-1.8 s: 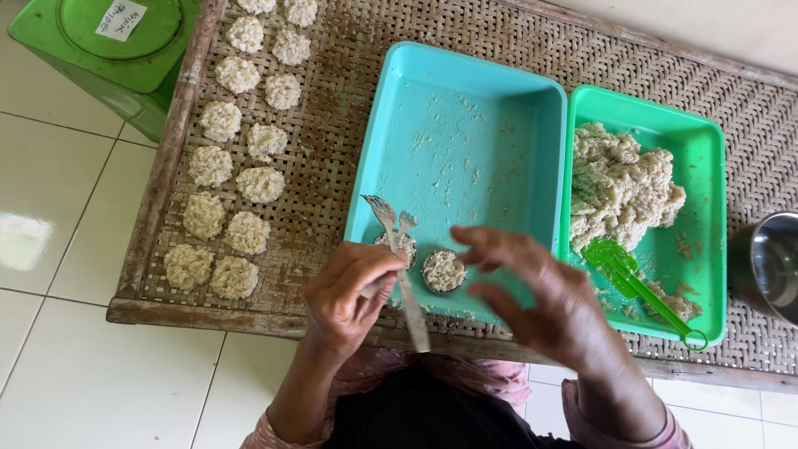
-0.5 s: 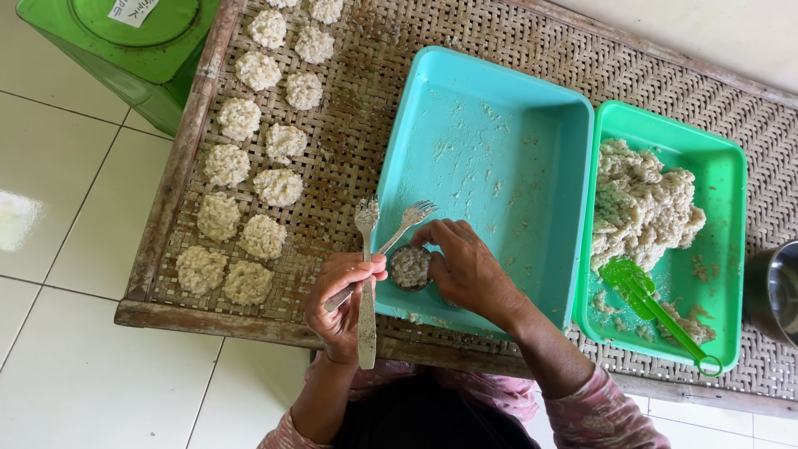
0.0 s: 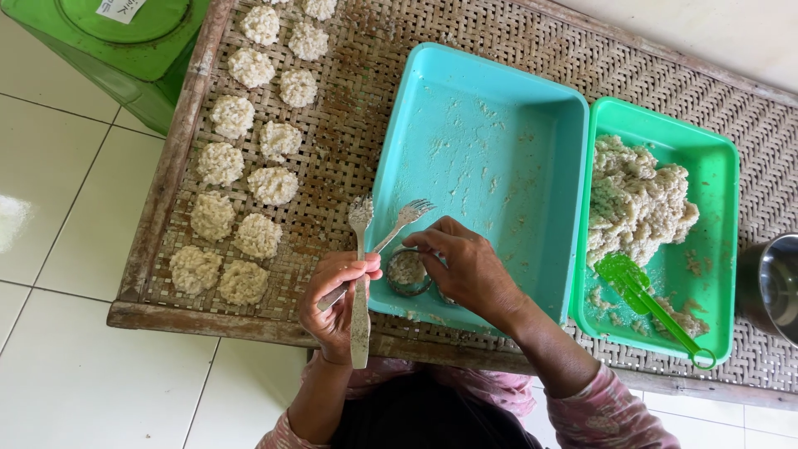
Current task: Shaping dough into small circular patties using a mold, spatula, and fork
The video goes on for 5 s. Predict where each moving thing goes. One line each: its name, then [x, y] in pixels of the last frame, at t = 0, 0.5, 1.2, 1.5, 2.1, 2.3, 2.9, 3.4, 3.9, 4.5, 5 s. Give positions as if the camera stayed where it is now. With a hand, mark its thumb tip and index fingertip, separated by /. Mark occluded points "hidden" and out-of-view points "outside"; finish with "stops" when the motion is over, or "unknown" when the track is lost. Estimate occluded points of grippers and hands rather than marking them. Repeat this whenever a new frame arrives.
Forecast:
metal fork: [360, 281] [356, 282] [350, 280] [355, 281] [367, 285] [365, 284] [367, 284] [363, 285] [355, 287] [355, 290] [370, 296]
metal fork: [375, 251] [371, 251] [368, 251] [373, 252] [383, 256] [381, 256] [382, 257] [379, 256] [370, 256] [371, 259] [394, 268]
metal ring mold: [408, 271] [407, 268] [404, 215] stops
metal ring mold: [446, 294] [446, 294] [446, 294] [446, 294] [460, 282] [461, 284] [469, 234] [458, 233] stops
left hand: [360, 270]/[364, 267] [360, 269]/[363, 268] [351, 270]/[354, 269] [357, 274]/[360, 271] [369, 276]/[372, 272] [369, 275]/[372, 271] [369, 273]/[370, 273] [366, 277]/[367, 273] [356, 282]/[359, 275] [358, 279]/[362, 277] [378, 294]/[368, 289]
right hand: [425, 257]/[407, 244] [424, 243]/[412, 238] [432, 204]/[420, 192] [449, 196]/[432, 189] [484, 263]/[461, 257] [478, 268]/[467, 260] [482, 222]/[472, 214] [449, 228]/[445, 212] [410, 234]/[433, 244] [442, 219]/[442, 217] [528, 410]/[498, 373]

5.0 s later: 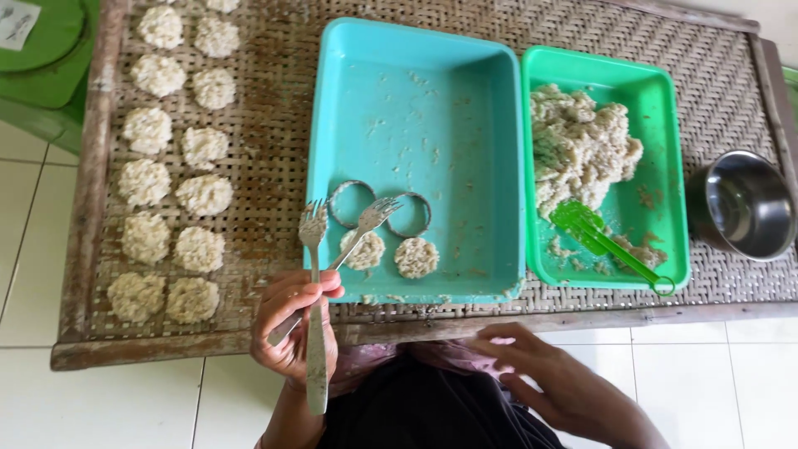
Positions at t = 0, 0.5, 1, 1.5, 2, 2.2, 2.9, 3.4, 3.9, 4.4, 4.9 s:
metal fork: [314, 299] [334, 296] [342, 290] [347, 299] [337, 299] [333, 300] [328, 302] [327, 304] [301, 299] [269, 320] [324, 302]
metal fork: [335, 266] [356, 270] [362, 266] [364, 270] [354, 269] [350, 270] [346, 269] [345, 271] [319, 269] [287, 280] [319, 270]
green plastic spatula: [606, 243] [606, 243] [606, 243] [601, 239] [612, 218] [600, 217] [606, 232] [585, 236] [616, 233] [412, 218] [403, 222]
left hand: [322, 295]/[310, 293] [342, 293]/[331, 292] [352, 290]/[339, 286] [356, 293]/[345, 287] [346, 294]/[335, 287] [342, 295]/[331, 291] [337, 296]/[326, 290] [335, 297]/[326, 291] [308, 297]/[296, 290] [279, 309]/[262, 303] [326, 293]/[319, 288]
right hand: [503, 378]/[469, 347] [698, 298]/[690, 285] [670, 276]/[662, 278] [627, 262]/[634, 250] [633, 242]/[631, 221] [617, 243]/[616, 217] [634, 261]/[627, 239] [601, 251]/[591, 233] [634, 267]/[627, 242] [455, 249]/[440, 220] [440, 250]/[423, 219]

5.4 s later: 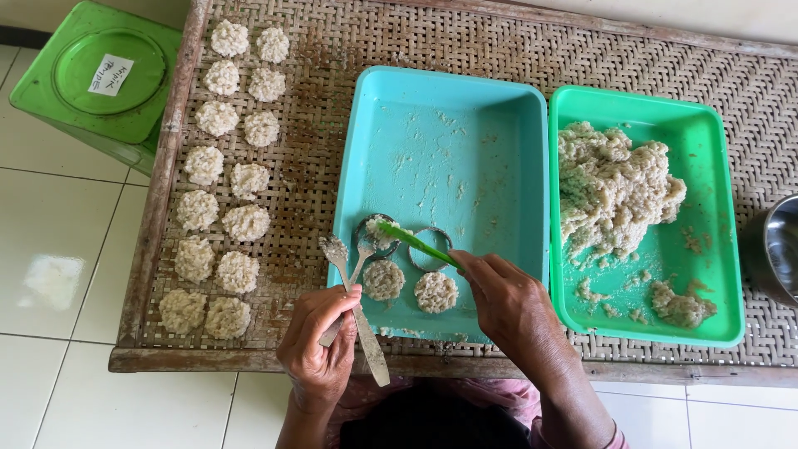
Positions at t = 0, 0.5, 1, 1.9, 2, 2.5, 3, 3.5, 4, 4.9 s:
metal fork: [355, 309] [351, 315] [353, 309] [371, 312] [372, 313] [370, 312] [368, 314] [366, 317] [368, 326] [389, 322]
metal fork: [348, 288] [345, 289] [353, 280] [374, 286] [376, 286] [373, 286] [371, 288] [370, 289] [371, 292] [391, 292]
green plastic spatula: [430, 251] [429, 249] [594, 229] [612, 258] [611, 264] [641, 262] [615, 252] [614, 274] [585, 259] [482, 261]
small portion of dough: hidden hidden hidden hidden hidden hidden hidden [563, 243] [532, 217] [435, 247]
left hand: [357, 306]/[353, 297] [356, 314]/[349, 304] [358, 302]/[351, 294] [374, 308]/[370, 299] [375, 307]/[371, 298] [373, 306]/[369, 299] [372, 310]/[368, 302] [370, 313]/[366, 303] [367, 319]/[364, 310] [391, 318]/[386, 310]
right hand: [469, 280]/[451, 248] [464, 272]/[450, 243] [626, 271]/[618, 241] [639, 288]/[628, 254] [639, 291]/[627, 261] [678, 303]/[668, 267] [647, 280]/[631, 247] [646, 295]/[627, 268] [617, 305]/[605, 257] [530, 295]/[505, 262]

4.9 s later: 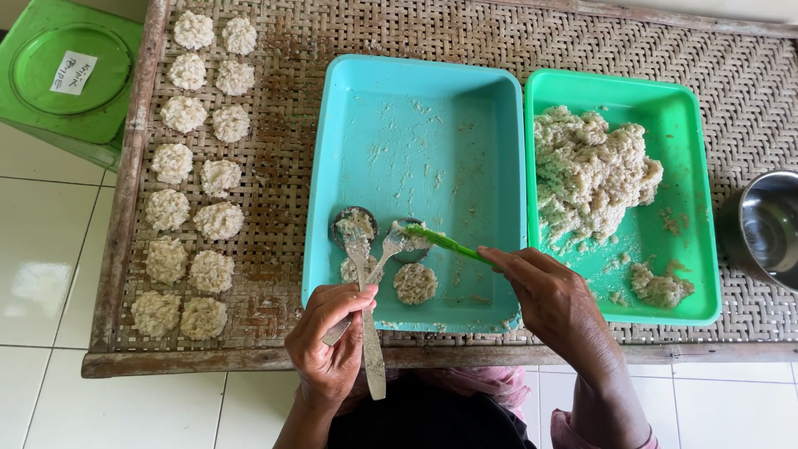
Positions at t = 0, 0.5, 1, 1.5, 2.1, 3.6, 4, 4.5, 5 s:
metal fork: [367, 312] [359, 313] [379, 310] [371, 322] [387, 328] [471, 237] [462, 238] [444, 236] [446, 238]
metal fork: [368, 282] [363, 283] [379, 282] [374, 291] [383, 294] [368, 284] [369, 286] [364, 289] [354, 293]
green plastic spatula: [459, 248] [460, 244] [459, 245] [511, 235] [600, 274] stops
left hand: [370, 309]/[363, 300] [362, 309]/[357, 300] [379, 306]/[378, 293] [371, 316]/[371, 305] [392, 325]/[385, 312] [375, 304]/[372, 286] [379, 306]/[374, 289] [374, 309]/[369, 294] [366, 305]/[360, 290]
right hand: [509, 280]/[482, 249] [504, 275]/[479, 244] [503, 278]/[478, 246] [556, 280]/[538, 244] [589, 294]/[608, 262] [490, 241]/[492, 232] [479, 242]/[479, 236] [457, 246]/[452, 238] [458, 248]/[454, 242]

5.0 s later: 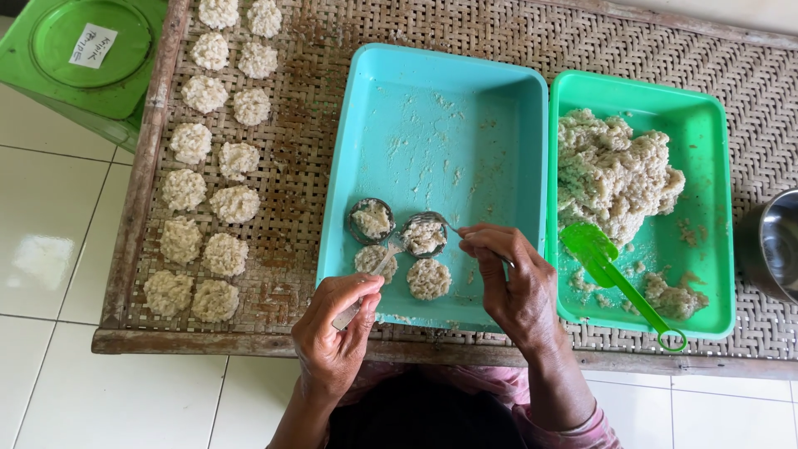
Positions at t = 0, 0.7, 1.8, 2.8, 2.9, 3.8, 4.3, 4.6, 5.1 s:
metal fork: [463, 234] [488, 250] [502, 250] [487, 251] [485, 244] [472, 237] [473, 233] [464, 236] [463, 240]
metal fork: [367, 284] [373, 278] [386, 282] [393, 281] [383, 275] [373, 274] [367, 277] [366, 280] [371, 276]
left hand: [377, 298]/[373, 282] [380, 295]/[377, 281] [395, 301]/[392, 285] [400, 301]/[396, 286] [390, 295]/[385, 281] [385, 288]/[379, 272] [377, 292]/[373, 275] [380, 292]/[374, 276] [385, 292]/[379, 276]
right hand: [474, 246]/[471, 240] [509, 260]/[506, 251] [518, 258]/[515, 250] [508, 258]/[504, 250] [505, 252]/[502, 245] [491, 250]/[488, 241] [490, 250]/[485, 243] [474, 251]/[472, 246] [475, 257]/[472, 249]

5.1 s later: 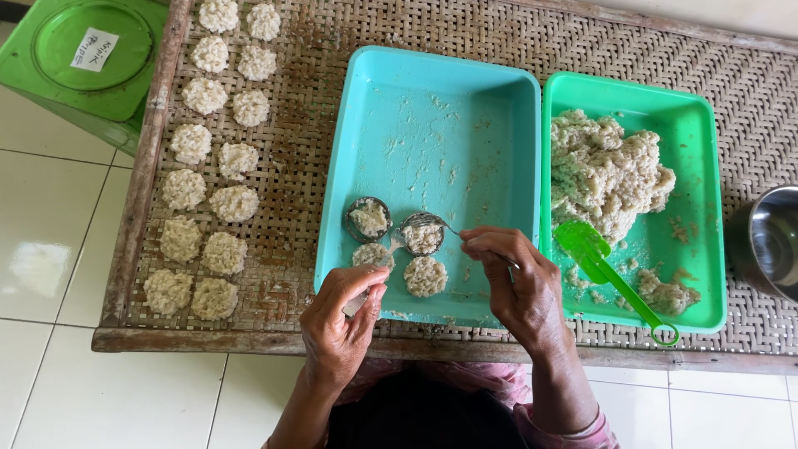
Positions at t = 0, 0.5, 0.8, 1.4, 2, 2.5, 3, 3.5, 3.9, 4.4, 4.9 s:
metal fork: [463, 237] [484, 236] [493, 243] [496, 242] [461, 230] [483, 232] [447, 226] [408, 210] [405, 204] [406, 204] [413, 225]
metal fork: [373, 272] [382, 277] [381, 272] [374, 274] [357, 276] [378, 267] [315, 266] [324, 266] stops
left hand: [386, 288]/[381, 272] [391, 295]/[389, 279] [388, 292]/[387, 276] [381, 293]/[379, 276] [368, 290]/[362, 276] [387, 286]/[382, 269] [322, 285]/[310, 266] [332, 283]/[321, 265] [328, 281]/[313, 264] [327, 279]/[318, 258] [332, 278]/[319, 257]
right hand: [475, 254]/[472, 246] [498, 248]/[494, 241] [511, 256]/[506, 248] [512, 247]/[511, 238] [474, 239]/[472, 229] [498, 239]/[499, 232] [464, 234]/[460, 227] [429, 216]/[422, 206] [427, 209]/[424, 204] [424, 210]/[421, 200] [430, 233]/[424, 221]

